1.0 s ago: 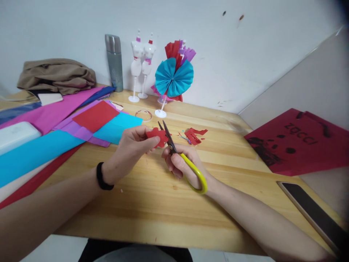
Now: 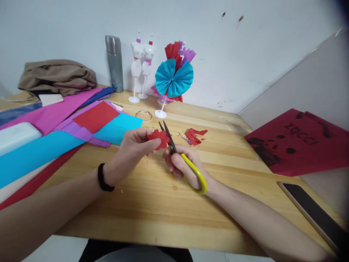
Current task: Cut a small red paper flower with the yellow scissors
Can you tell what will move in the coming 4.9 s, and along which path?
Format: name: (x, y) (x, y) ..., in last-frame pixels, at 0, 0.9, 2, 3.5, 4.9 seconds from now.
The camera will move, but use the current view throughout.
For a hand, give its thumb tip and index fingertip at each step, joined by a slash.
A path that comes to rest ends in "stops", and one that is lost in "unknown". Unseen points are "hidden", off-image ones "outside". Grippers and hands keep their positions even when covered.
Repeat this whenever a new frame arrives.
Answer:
yellow-handled scissors: (179, 154) (179, 154) (178, 155) (184, 147) (185, 146)
small red paper flower: (159, 138) (157, 136) (154, 134) (164, 152) (166, 151)
left hand: (164, 142)/(158, 145) (162, 139)/(155, 142) (160, 136)/(153, 140) (171, 155)/(159, 159) (170, 156)/(165, 160)
right hand: (170, 155)/(166, 162) (171, 155)/(167, 163) (165, 154)/(168, 166) (163, 152)/(170, 143) (164, 150)/(170, 138)

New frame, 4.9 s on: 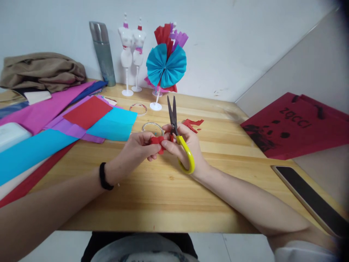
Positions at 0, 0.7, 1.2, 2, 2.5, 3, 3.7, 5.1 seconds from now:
yellow-handled scissors: (178, 136) (179, 134) (178, 133) (177, 135) (180, 132) (175, 136) (176, 133) (172, 143)
small red paper flower: (159, 143) (160, 140) (162, 146) (158, 144) (160, 141) (158, 145) (157, 143) (147, 129)
left hand: (164, 147)/(159, 152) (165, 145)/(163, 150) (165, 143)/(161, 153) (164, 146)/(160, 152) (167, 147)/(162, 149) (162, 149)/(158, 153) (161, 148)/(159, 151) (156, 132)/(153, 136)
right hand: (157, 142)/(164, 129) (161, 138)/(167, 127) (159, 139)/(165, 128) (160, 141)/(164, 129) (161, 138)/(167, 127) (155, 143)/(163, 130) (157, 141)/(164, 129) (163, 150)/(158, 150)

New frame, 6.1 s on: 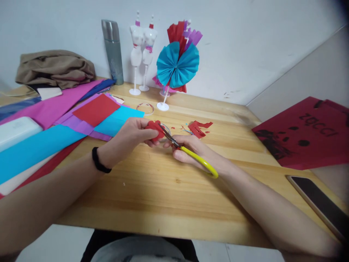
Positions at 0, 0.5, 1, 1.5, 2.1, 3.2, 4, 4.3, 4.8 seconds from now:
right hand: (166, 155)/(167, 153) (164, 154)/(170, 155) (165, 153)/(177, 157) (168, 150)/(170, 153) (165, 154)/(171, 156) (165, 154)/(172, 157) (164, 154)/(178, 157) (164, 153)/(178, 157) (164, 151)/(174, 155)

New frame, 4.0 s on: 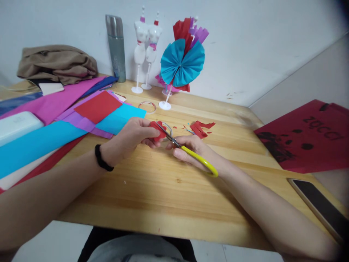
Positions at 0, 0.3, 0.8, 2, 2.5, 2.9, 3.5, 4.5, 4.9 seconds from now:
left hand: (163, 134)/(163, 138) (163, 134)/(162, 138) (164, 133)/(164, 137) (164, 135)/(164, 139) (164, 136)/(163, 140) (166, 135)/(164, 139) (168, 134)/(167, 137) (168, 130)/(161, 136) (170, 134)/(162, 136)
right hand: (166, 153)/(180, 157) (166, 152)/(180, 156) (167, 150)/(176, 155) (168, 153)/(173, 156) (166, 153)/(178, 156) (166, 152)/(177, 156) (170, 149)/(176, 155) (170, 148)/(176, 154) (172, 147)/(179, 154)

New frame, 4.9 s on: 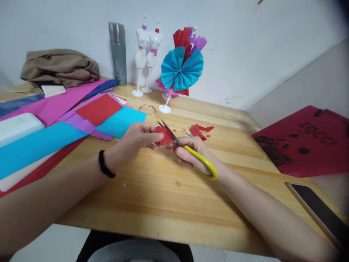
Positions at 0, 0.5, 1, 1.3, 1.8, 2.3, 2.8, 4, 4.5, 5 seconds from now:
small red paper flower: (164, 135) (166, 138) (167, 139) (166, 139) (167, 139) (166, 138) (166, 139) (166, 140) stops
left hand: (170, 137)/(162, 139) (171, 142)/(166, 142) (172, 142)/(165, 145) (171, 141)/(165, 145) (170, 143)/(168, 144) (168, 137)/(163, 145) (166, 137)/(161, 145) (166, 138)/(162, 145) stops
right hand: (171, 150)/(178, 157) (171, 151)/(171, 157) (171, 151)/(170, 157) (171, 150)/(167, 156) (170, 151)/(168, 156) (169, 153)/(167, 156) (170, 153)/(168, 157) (169, 155)/(172, 157) (168, 154)/(178, 158) (169, 154)/(167, 157)

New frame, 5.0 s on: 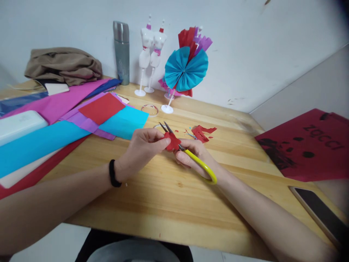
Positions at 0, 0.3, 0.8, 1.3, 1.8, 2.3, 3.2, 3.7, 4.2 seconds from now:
yellow-handled scissors: (183, 150) (183, 150) (184, 150) (184, 149) (199, 137) (192, 139) (189, 141) (193, 138) (192, 140)
small red paper flower: (172, 142) (171, 142) (171, 142) (171, 142) (171, 143) (173, 149) (170, 150) (171, 142) (178, 148)
left hand: (172, 141)/(166, 148) (172, 141)/(167, 148) (169, 140)/(164, 148) (169, 140)/(163, 147) (170, 142)/(159, 150) (177, 152)/(168, 156) (175, 154)/(171, 156) (172, 143)/(167, 150) (167, 148)/(173, 155)
right hand: (172, 155)/(169, 157) (172, 155)/(169, 157) (172, 155)/(182, 160) (171, 155)/(182, 160) (178, 140)/(185, 131) (171, 146)/(178, 136) (170, 149)/(177, 137) (173, 142)/(181, 133) (173, 147)/(178, 138)

